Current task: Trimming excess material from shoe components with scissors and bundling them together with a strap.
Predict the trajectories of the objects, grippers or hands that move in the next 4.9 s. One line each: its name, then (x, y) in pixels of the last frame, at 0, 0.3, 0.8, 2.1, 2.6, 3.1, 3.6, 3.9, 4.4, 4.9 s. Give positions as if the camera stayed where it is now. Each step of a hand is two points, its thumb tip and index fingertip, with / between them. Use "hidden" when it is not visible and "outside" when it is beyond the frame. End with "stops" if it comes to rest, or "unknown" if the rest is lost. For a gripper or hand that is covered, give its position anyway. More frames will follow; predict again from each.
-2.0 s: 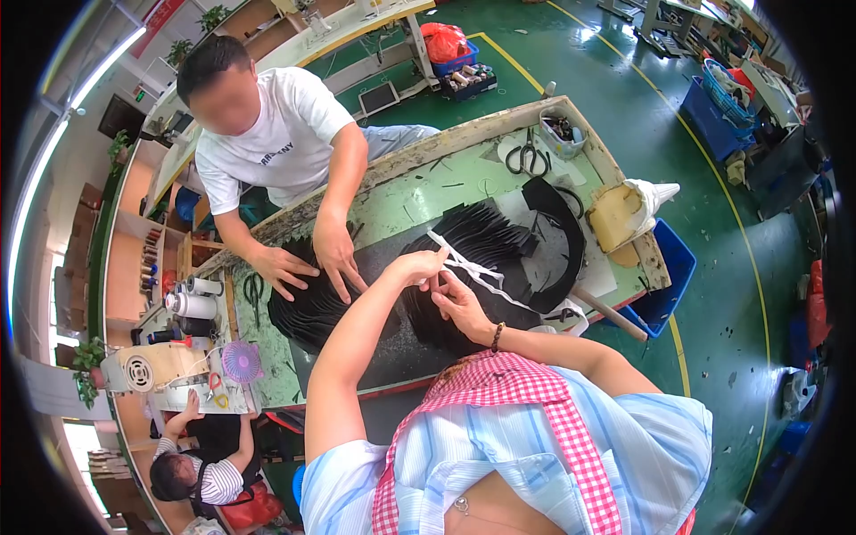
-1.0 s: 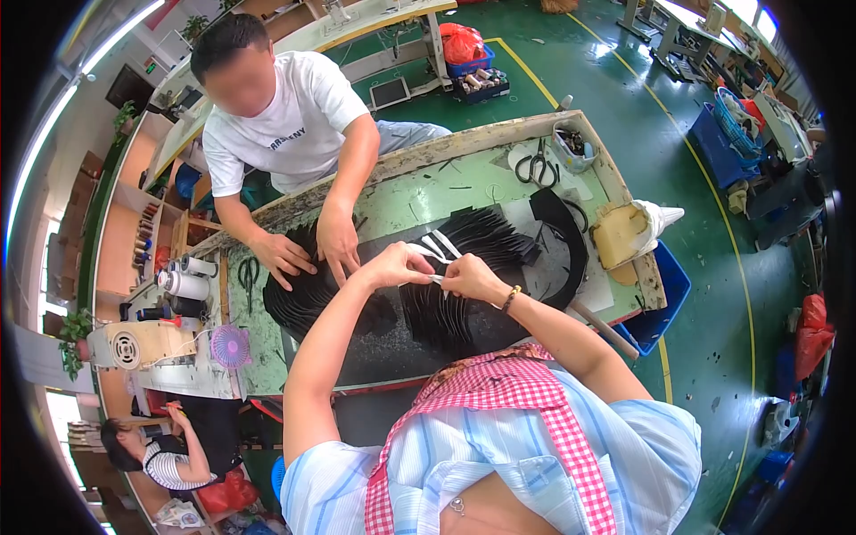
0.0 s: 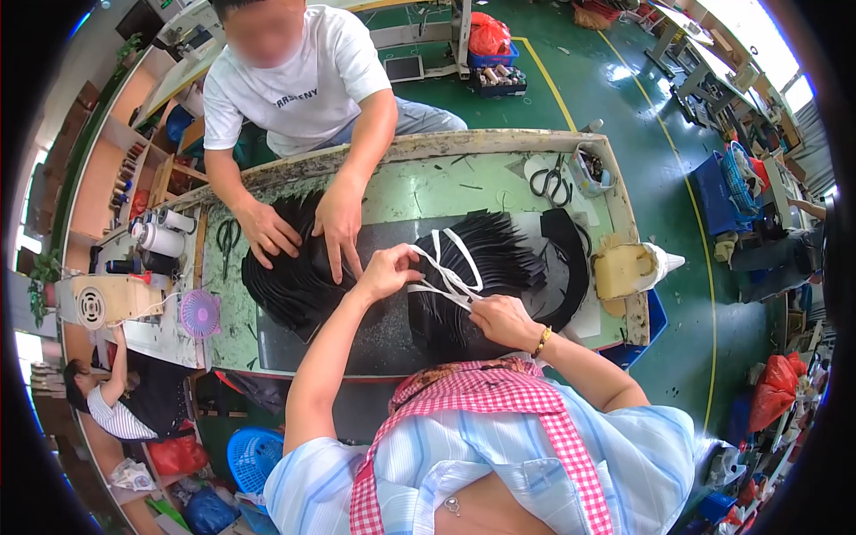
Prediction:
long white fabric strap: (448, 277) (442, 271) (448, 265) (466, 292) (472, 294) (473, 294) (467, 308) (475, 305) (483, 288) (486, 286)
strapped bundle of black shoe pieces: (465, 267) (465, 267) (465, 267) (479, 283) (479, 282) (483, 280) (472, 269) (495, 279) stops
left hand: (421, 277)/(416, 260) (432, 259)/(419, 239) (442, 300)/(438, 292) (460, 311)/(450, 315) (462, 317)/(454, 320) (453, 306)/(446, 312) (458, 291)/(449, 300) (478, 300)/(470, 305) (477, 287)/(463, 302) (474, 288)/(459, 307)
right hand: (475, 320)/(482, 317) (461, 328)/(457, 321) (460, 314)/(454, 312) (460, 253)/(467, 250) (455, 245)/(454, 236) (457, 230)/(462, 217) (467, 307)/(471, 304) (481, 316)/(485, 316) (494, 314)/(495, 302) (512, 299)/(502, 264)

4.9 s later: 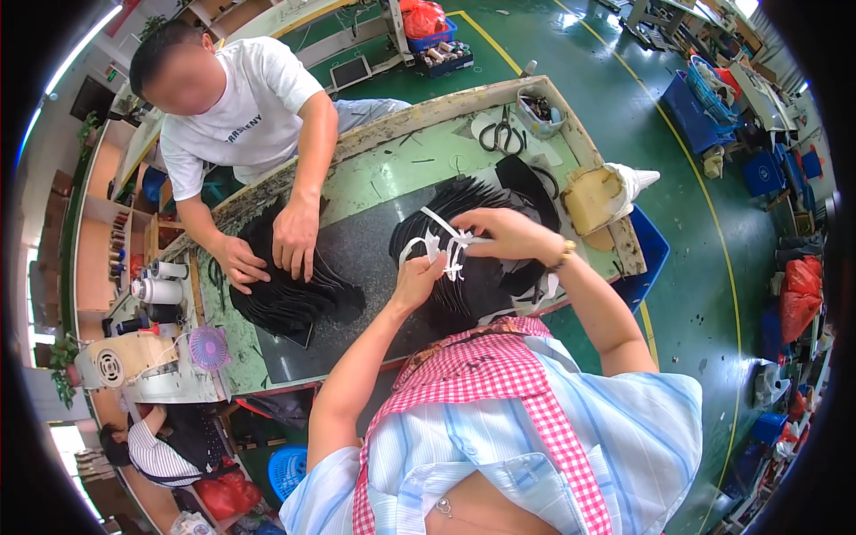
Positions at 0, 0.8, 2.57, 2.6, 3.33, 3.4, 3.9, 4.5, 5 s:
long white fabric strap: (455, 250) (476, 220) (470, 202) (470, 206) (465, 190) (465, 189) (475, 184) (501, 250) (506, 241)
left hand: (445, 255)/(438, 279) (445, 258)/(439, 272) (422, 256)/(417, 246) (420, 259)/(412, 249) (429, 278)/(425, 284) (430, 279)/(424, 283) (425, 270)/(423, 259) (423, 267)/(421, 262) (421, 266)/(426, 256)
right hand: (480, 256)/(462, 224) (440, 253)/(443, 251) (426, 254)/(433, 265) (426, 253)/(433, 265) (426, 256)/(428, 264) (428, 260)/(430, 266) (435, 270)/(432, 265) (433, 261)/(433, 257) (432, 264)/(437, 258)

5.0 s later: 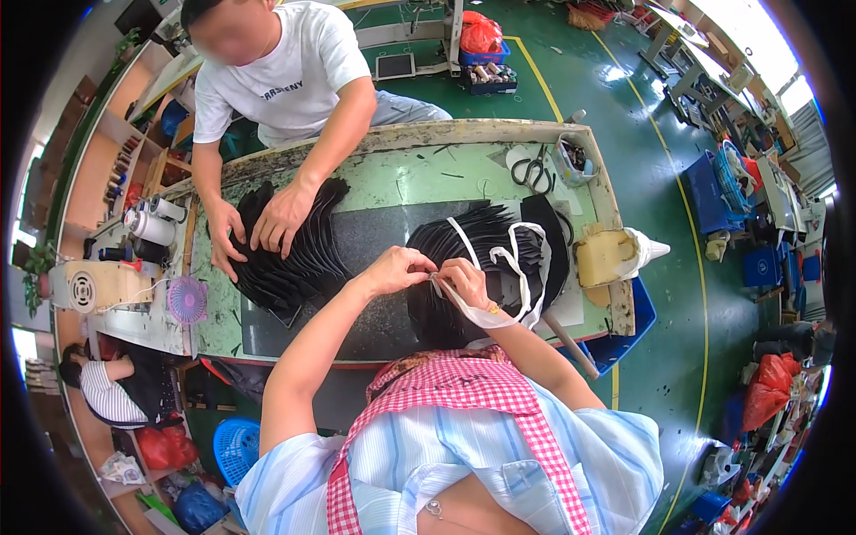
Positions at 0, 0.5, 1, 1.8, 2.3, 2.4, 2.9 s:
long white fabric strap: (515, 274) (499, 266) (496, 250) (521, 276) (492, 313) stops
strapped bundle of black shoe pieces: (468, 258) (468, 258) (468, 266) (454, 257) (436, 269) stops
black-handled scissors: (535, 170) (535, 170) (535, 170) (535, 170) (526, 167) (530, 169) (513, 167)
left hand: (427, 277)/(434, 268) (427, 286)/(421, 277) (421, 275)/(416, 272) (417, 287)/(424, 282) (410, 324)/(411, 323) (418, 320)/(412, 318) (422, 323)/(430, 320)
right hand: (438, 278)/(445, 273) (453, 291)/(458, 288) (464, 281)/(474, 280) (552, 190)/(551, 196) (517, 172)/(535, 173) (524, 176)/(539, 175) (517, 170)/(530, 166)

